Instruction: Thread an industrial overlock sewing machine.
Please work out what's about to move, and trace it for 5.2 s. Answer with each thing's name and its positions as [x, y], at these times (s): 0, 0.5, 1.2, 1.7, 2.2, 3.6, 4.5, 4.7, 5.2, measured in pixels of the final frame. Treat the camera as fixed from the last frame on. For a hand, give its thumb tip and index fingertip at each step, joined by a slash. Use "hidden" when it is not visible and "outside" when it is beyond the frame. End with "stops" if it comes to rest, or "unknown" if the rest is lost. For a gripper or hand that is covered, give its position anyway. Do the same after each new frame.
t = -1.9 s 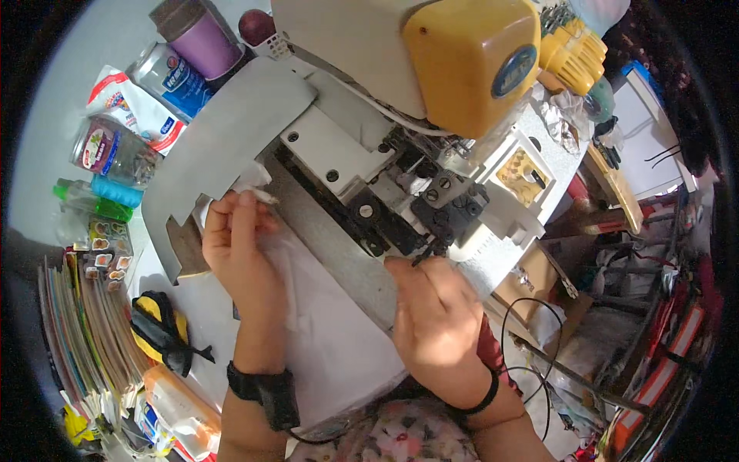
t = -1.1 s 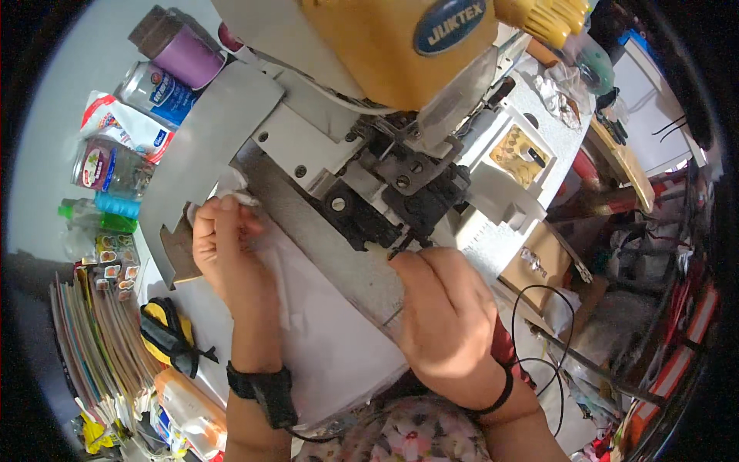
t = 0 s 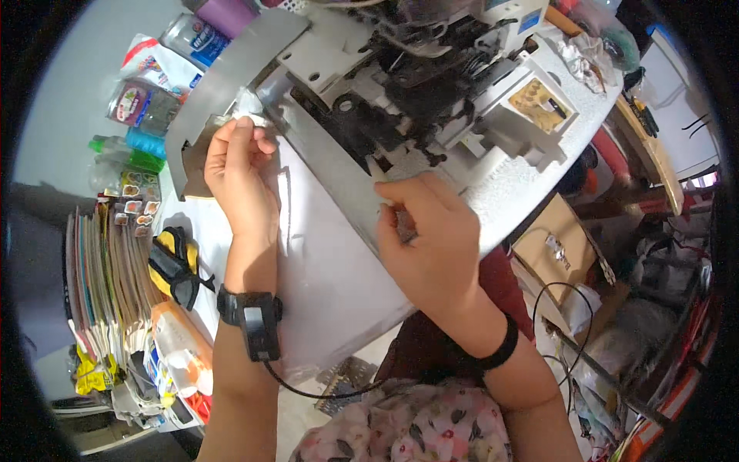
crumpled white tissue: [247, 109] [261, 108] [260, 106] [269, 100] [282, 89] [271, 98] [276, 108] stops
small white-handled cleaning brush: [376, 172] [384, 196] [398, 205] [359, 192] [362, 175] [331, 154] [361, 167] [367, 174] [370, 168]
left hand: [240, 127]/[244, 126] [251, 129]/[253, 133] [254, 124]/[256, 125] [261, 119]/[271, 119] [269, 113]/[279, 115] [256, 111]/[262, 114] [259, 115]/[262, 121] [257, 117]/[260, 126] [257, 118]/[258, 127]
right hand: [387, 215]/[384, 197] [391, 251]/[394, 239] [407, 244]/[419, 229] [385, 221]/[381, 211] [381, 204]/[374, 192] [354, 186]/[340, 173] [383, 193]/[378, 180] [396, 203]/[383, 188] [390, 197]/[392, 186]

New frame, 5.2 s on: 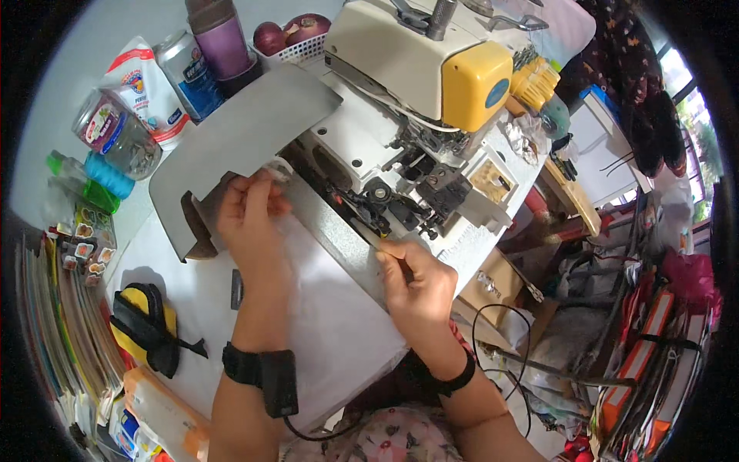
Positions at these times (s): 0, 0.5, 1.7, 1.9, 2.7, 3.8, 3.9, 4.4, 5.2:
right hand: [382, 258]/[384, 248] [381, 262]/[382, 249] [375, 256]/[374, 241] [380, 259]/[381, 243] [385, 255]/[384, 244] [391, 270]/[382, 253] [388, 269]/[380, 253] [385, 270]/[382, 258] [380, 267]/[379, 253]

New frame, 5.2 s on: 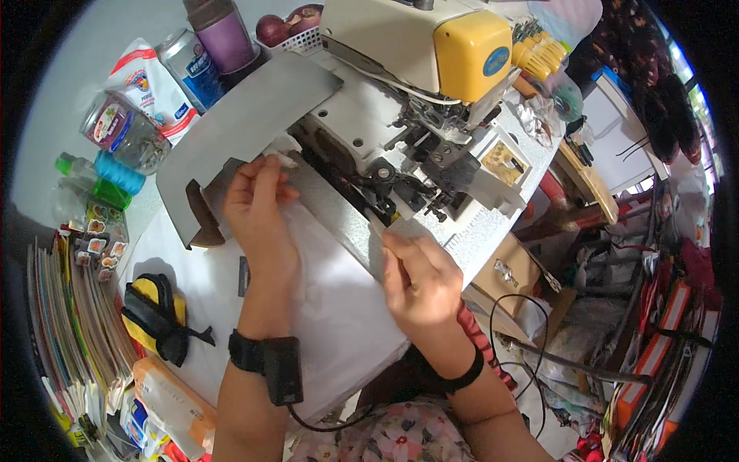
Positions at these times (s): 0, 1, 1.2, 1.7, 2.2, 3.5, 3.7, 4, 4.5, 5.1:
crumpled white tissue: [283, 151] [289, 149] [289, 151] [286, 149] [287, 151] [291, 149] [288, 149] [288, 149] [290, 150] [299, 148]
small white-handled cleaning brush: [375, 223] [367, 221] [366, 215] [370, 215] [367, 214] [363, 210] [361, 210] [366, 213] [370, 207] [398, 216]
left hand: [269, 161]/[271, 166] [273, 160]/[273, 161] [272, 161]/[274, 163] [274, 161]/[275, 164] [273, 160]/[273, 165] [276, 161]/[277, 162] [275, 161]/[275, 160] [275, 159]/[275, 160] [276, 161]/[280, 163] [283, 156]/[287, 158]
right hand: [389, 252]/[388, 237] [377, 258]/[369, 240] [381, 248]/[378, 230] [385, 241]/[385, 228] [384, 243]/[387, 229] [380, 237]/[382, 224] [380, 238]/[382, 225] [386, 240]/[390, 227] [395, 240]/[400, 228] [429, 252]/[432, 229]

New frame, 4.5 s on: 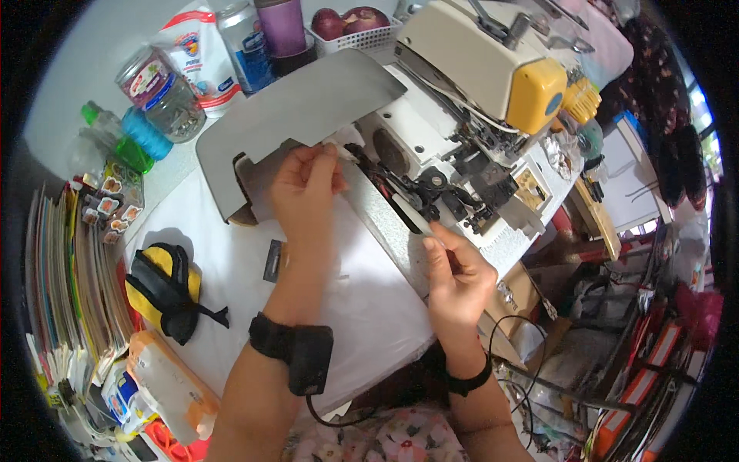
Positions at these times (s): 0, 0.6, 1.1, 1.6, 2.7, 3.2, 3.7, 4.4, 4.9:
small white-handled cleaning brush: [409, 211] [439, 223] [542, 242] [594, 220] [573, 201] [569, 249] [425, 236] [397, 207] [404, 210]
right hand: [429, 246]/[433, 235] [464, 260]/[468, 239] [571, 285]/[571, 258] [611, 252]/[605, 240] [589, 222]/[582, 218] [590, 276]/[585, 260] [450, 264]/[451, 251] [414, 242]/[412, 227] [416, 239]/[411, 226]

